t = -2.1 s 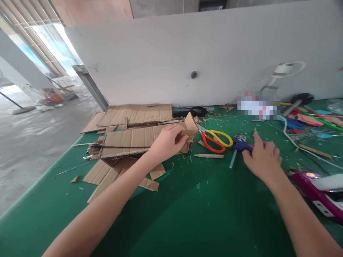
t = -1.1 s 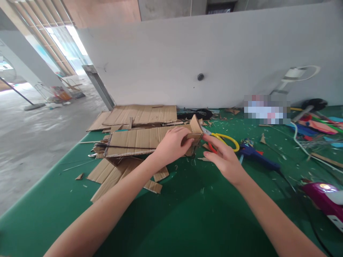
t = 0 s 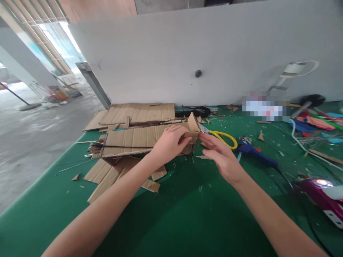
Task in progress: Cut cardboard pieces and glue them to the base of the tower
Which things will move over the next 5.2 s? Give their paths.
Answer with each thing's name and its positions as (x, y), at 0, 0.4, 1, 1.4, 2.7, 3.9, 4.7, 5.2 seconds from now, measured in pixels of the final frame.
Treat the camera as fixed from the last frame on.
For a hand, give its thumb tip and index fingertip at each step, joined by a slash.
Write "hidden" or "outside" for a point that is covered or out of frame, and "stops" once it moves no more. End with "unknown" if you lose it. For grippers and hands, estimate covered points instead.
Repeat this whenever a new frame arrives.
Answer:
cardboard tower: (143, 140) (142, 140) (140, 140) (140, 140) (162, 136) (155, 133) (158, 138) (158, 138)
left hand: (189, 137)/(186, 141) (190, 138)/(188, 140) (186, 135)/(187, 136) (185, 136)/(186, 139) (165, 152)/(170, 120) (153, 140)/(184, 127) (150, 137)/(180, 129) (150, 140)/(176, 125)
right hand: (202, 150)/(199, 134) (202, 148)/(200, 134) (196, 152)/(194, 139) (196, 153)/(194, 138) (208, 143)/(205, 134) (214, 139)/(215, 143) (204, 156)/(203, 155) (217, 169)/(219, 181)

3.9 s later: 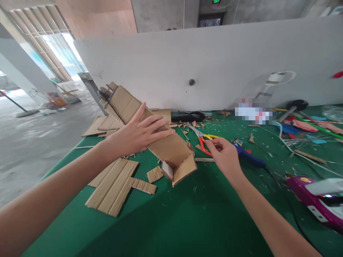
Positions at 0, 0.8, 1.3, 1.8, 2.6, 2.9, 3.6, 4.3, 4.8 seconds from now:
cardboard tower: (152, 137) (155, 142) (155, 141) (157, 138) (162, 145) (170, 146) (185, 147) (185, 148) (176, 144)
left hand: (150, 143)/(177, 131) (147, 141)/(174, 133) (147, 143)/(171, 130) (147, 141)/(170, 127) (153, 136)/(179, 144) (158, 132)/(182, 140) (181, 191)/(180, 160) (185, 188)/(183, 169) (165, 168)/(156, 154)
right hand: (206, 141)/(207, 146) (196, 157)/(195, 156) (206, 168)/(208, 179) unknown

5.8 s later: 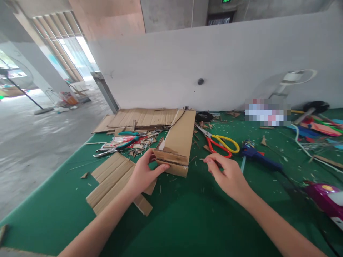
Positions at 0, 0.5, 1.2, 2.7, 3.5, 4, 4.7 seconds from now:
cardboard tower: (178, 139) (178, 141) (179, 140) (182, 137) (177, 133) (194, 134) (197, 135)
blue hot glue gun: (255, 154) (255, 154) (255, 154) (257, 147) (254, 149) (259, 146) (257, 144)
left hand: (168, 165)/(163, 155) (160, 168)/(158, 166) (143, 149)/(145, 142) (190, 169)/(155, 148) (175, 157)/(152, 138) (173, 167)/(174, 153) (171, 166)/(171, 153)
right hand: (207, 160)/(204, 167) (226, 148)/(225, 151) (250, 139)/(256, 134) (252, 151)/(259, 146) (246, 153)/(250, 148) (252, 150)/(253, 145) (249, 146)/(251, 144)

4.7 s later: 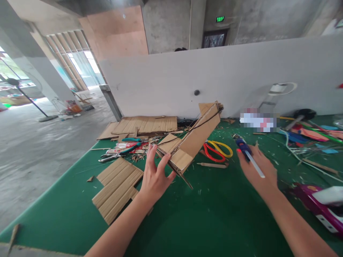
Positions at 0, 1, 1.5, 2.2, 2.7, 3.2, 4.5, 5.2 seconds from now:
cardboard tower: (193, 140) (190, 145) (191, 148) (182, 147) (195, 132) stops
blue hot glue gun: (243, 147) (238, 150) (241, 148) (200, 138) (181, 137) (173, 140) stops
left hand: (170, 168)/(170, 155) (171, 161)/(169, 153) (178, 171)/(168, 148) (174, 163)/(160, 143) (167, 162)/(157, 145) (170, 166)/(157, 147) (169, 168)/(159, 148) (170, 168)/(155, 145)
right hand: (240, 150)/(242, 148) (233, 152)/(236, 149) (228, 148)/(223, 150) (192, 145)/(196, 152) (176, 144)/(180, 153) (169, 146)/(173, 158) (170, 149)/(170, 156) (169, 148)/(168, 154)

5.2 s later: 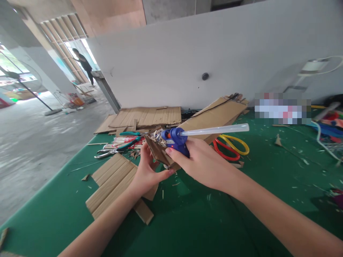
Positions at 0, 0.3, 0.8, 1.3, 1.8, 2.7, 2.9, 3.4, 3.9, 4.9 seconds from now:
cardboard tower: (201, 124) (201, 125) (201, 122) (200, 124) (200, 122) (199, 128) (199, 128) (203, 126) (179, 134) (184, 135)
blue hot glue gun: (177, 141) (178, 139) (184, 137) (181, 140) (187, 137) (177, 144) (178, 144) (185, 138) (255, 140) hidden
left hand: (173, 170)/(155, 141) (173, 171)/(157, 141) (173, 171)/(157, 141) (173, 172)/(158, 142) (173, 170)/(156, 141) (174, 172)/(158, 143) (174, 173)/(159, 143) (174, 173)/(158, 142) (171, 161)/(149, 139) (170, 161)/(160, 141)
right hand: (171, 148)/(170, 154) (171, 147)/(169, 151) (178, 147)/(188, 159) (179, 148)/(181, 156) (183, 145)/(188, 151) (176, 152)/(173, 154) (176, 151)/(171, 153) (179, 148)/(183, 155) (253, 148)/(262, 145) (180, 169)/(175, 126)

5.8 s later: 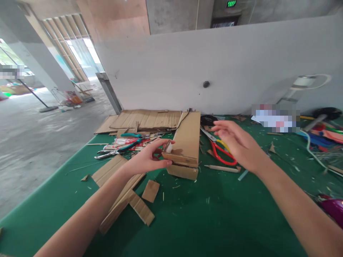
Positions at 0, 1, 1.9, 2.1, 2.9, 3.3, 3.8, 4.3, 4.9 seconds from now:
cardboard tower: (186, 141) (186, 140) (187, 139) (187, 139) (187, 139) (187, 139) (188, 125) (194, 113) (189, 111)
red and yellow scissors: (218, 147) (224, 130) (223, 136) stops
left hand: (171, 163)/(175, 144) (171, 163)/(172, 142) (173, 162)/(176, 143) (173, 162)/(176, 145) (174, 172)/(167, 140) (167, 162)/(169, 148) (169, 162)/(170, 146) (166, 152)/(172, 149) (168, 154)/(173, 148)
right hand: (217, 138)/(213, 127) (227, 137)/(229, 131) (189, 162)/(196, 165) (189, 162)/(197, 167) (190, 169)/(199, 140) (185, 172)/(191, 148) (199, 160)/(195, 146) (195, 157)/(199, 153) (196, 154)/(197, 150)

